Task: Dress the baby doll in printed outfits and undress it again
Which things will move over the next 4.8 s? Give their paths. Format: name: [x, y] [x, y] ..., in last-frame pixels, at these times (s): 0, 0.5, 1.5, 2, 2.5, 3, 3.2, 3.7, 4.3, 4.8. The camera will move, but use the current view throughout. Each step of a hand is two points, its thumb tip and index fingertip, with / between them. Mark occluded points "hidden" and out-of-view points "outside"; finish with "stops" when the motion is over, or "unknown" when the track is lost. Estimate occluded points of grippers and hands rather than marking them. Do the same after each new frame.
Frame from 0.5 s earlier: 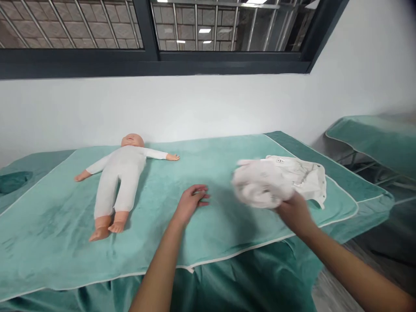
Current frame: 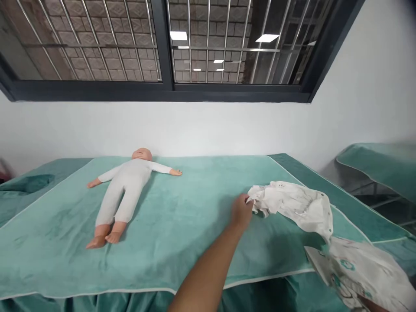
printed long-sleeved baby shirt: [294, 205] [208, 244] [133, 275] [186, 241] [195, 238] [199, 206] [199, 201] [198, 189] [199, 195] [194, 199]
printed baby pants: [277, 207] [294, 205] [301, 212] stops
left hand: [252, 202]/[252, 203] [142, 223]/[137, 218] [150, 214]/[158, 205] [139, 217]/[145, 208] [183, 214]/[187, 206] [185, 197]/[188, 185] [190, 193]/[188, 180] [193, 183]/[189, 172] [193, 185]/[192, 183] [190, 198]/[192, 196]

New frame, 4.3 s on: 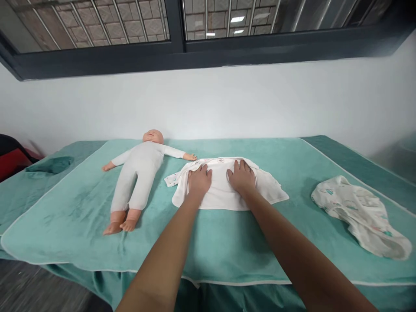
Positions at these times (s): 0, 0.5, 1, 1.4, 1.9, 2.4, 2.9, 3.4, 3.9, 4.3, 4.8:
printed long-sleeved baby shirt: [220, 185] [220, 187] [216, 190] [215, 191] [218, 188] [221, 187] [222, 187] [223, 186] [224, 186] [221, 188] [227, 188]
left hand: [210, 170]/[208, 167] [207, 186]/[209, 183] [198, 208]/[195, 218] [194, 203]/[192, 216] [189, 201]/[188, 215] [188, 200]/[186, 215] [189, 200]/[187, 213] [189, 200]/[187, 213] [188, 199]/[186, 214] [187, 199]/[188, 208] [170, 191]/[169, 183]
right hand: [230, 170]/[237, 161] [225, 173]/[224, 170] [219, 177]/[216, 170] [208, 176]/[213, 166] [225, 215]/[221, 196] [267, 207]/[262, 206] [273, 184]/[275, 184] [289, 158]/[287, 155] [247, 168]/[249, 164] [232, 172]/[232, 165] [198, 183]/[196, 173]

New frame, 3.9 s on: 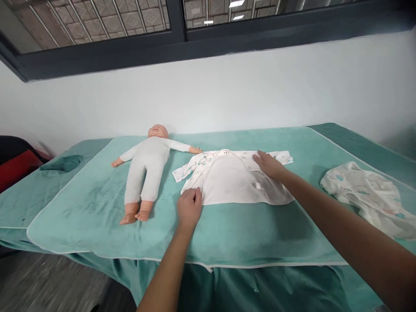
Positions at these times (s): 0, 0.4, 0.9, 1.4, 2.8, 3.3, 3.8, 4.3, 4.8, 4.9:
left hand: [197, 190]/[196, 204] [196, 190]/[198, 199] [179, 183]/[177, 175] [175, 173]/[172, 164] [188, 177]/[186, 170] [183, 178]/[182, 171] [181, 183]/[185, 176] [200, 188]/[199, 194] [199, 185]/[198, 192] [199, 184]/[197, 192]
right hand: [253, 159]/[255, 155] [238, 163]/[238, 156] [205, 175]/[203, 165] [209, 170]/[208, 164] [203, 171]/[203, 163] [204, 167]/[202, 156] [197, 171]/[201, 157] [205, 164]/[203, 161] stops

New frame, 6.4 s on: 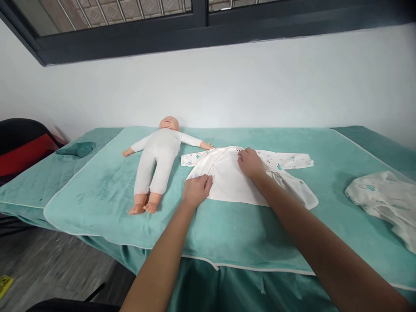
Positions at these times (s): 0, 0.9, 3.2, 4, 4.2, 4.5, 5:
baby doll with white cloth body: [161, 150] [161, 150] [176, 145] [251, 167] [253, 174] [254, 173] [261, 172]
printed long-sleeved baby shirt: [239, 177] [241, 179] [219, 172] [228, 180] [224, 182] [224, 182] [226, 180]
left hand: [210, 178]/[207, 186] [210, 178]/[207, 185] [165, 149]/[172, 149] [221, 166]/[222, 164] [212, 169]/[216, 166] [212, 166]/[210, 161] [198, 159]/[202, 160]
right hand: [241, 157]/[237, 155] [229, 168]/[219, 163] [175, 120]/[178, 121] [243, 127]/[242, 119] [212, 153]/[212, 149] [208, 150]/[209, 147] [211, 155]/[214, 151]

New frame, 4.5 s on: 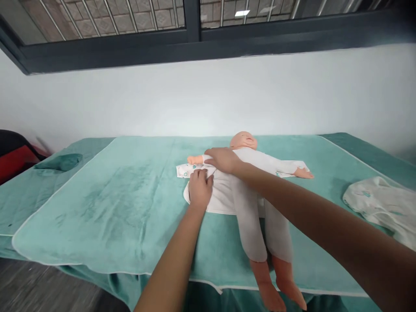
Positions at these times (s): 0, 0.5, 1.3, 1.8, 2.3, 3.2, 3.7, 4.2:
baby doll with white cloth body: [255, 184] [262, 182] [257, 181] [256, 178] [246, 179] [246, 182] [250, 181] [250, 182]
printed long-sleeved baby shirt: [224, 194] [227, 191] [224, 189] [225, 189] [225, 189] [219, 186] [229, 181] [245, 195]
left hand: [211, 177]/[209, 171] [196, 170]/[200, 171] [201, 169]/[203, 170] [208, 163]/[211, 165] [223, 168]/[223, 165] [221, 209]/[216, 198] [256, 214]/[259, 201] [243, 165]/[239, 164]
right hand: [207, 161]/[207, 157] [211, 166]/[213, 162] [268, 152]/[265, 157] [270, 163]/[273, 163] [265, 169]/[266, 170] [267, 170]/[267, 174] stops

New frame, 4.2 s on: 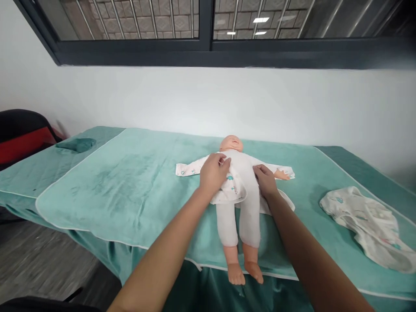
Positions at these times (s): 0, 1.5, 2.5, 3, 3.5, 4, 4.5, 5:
baby doll with white cloth body: [238, 179] [237, 178] [240, 173] [236, 174] [223, 174] [222, 170] [231, 177] [228, 178]
printed long-sleeved baby shirt: [229, 185] [231, 179] hidden [255, 190] [256, 193] [263, 185] [257, 182] [231, 175]
left hand: [230, 161]/[227, 160] [229, 161]/[229, 155] [261, 153]/[271, 139] [260, 162]/[265, 159] [251, 166]/[254, 165] [253, 160]/[251, 156] [248, 153]/[254, 155] [221, 153]/[225, 150]

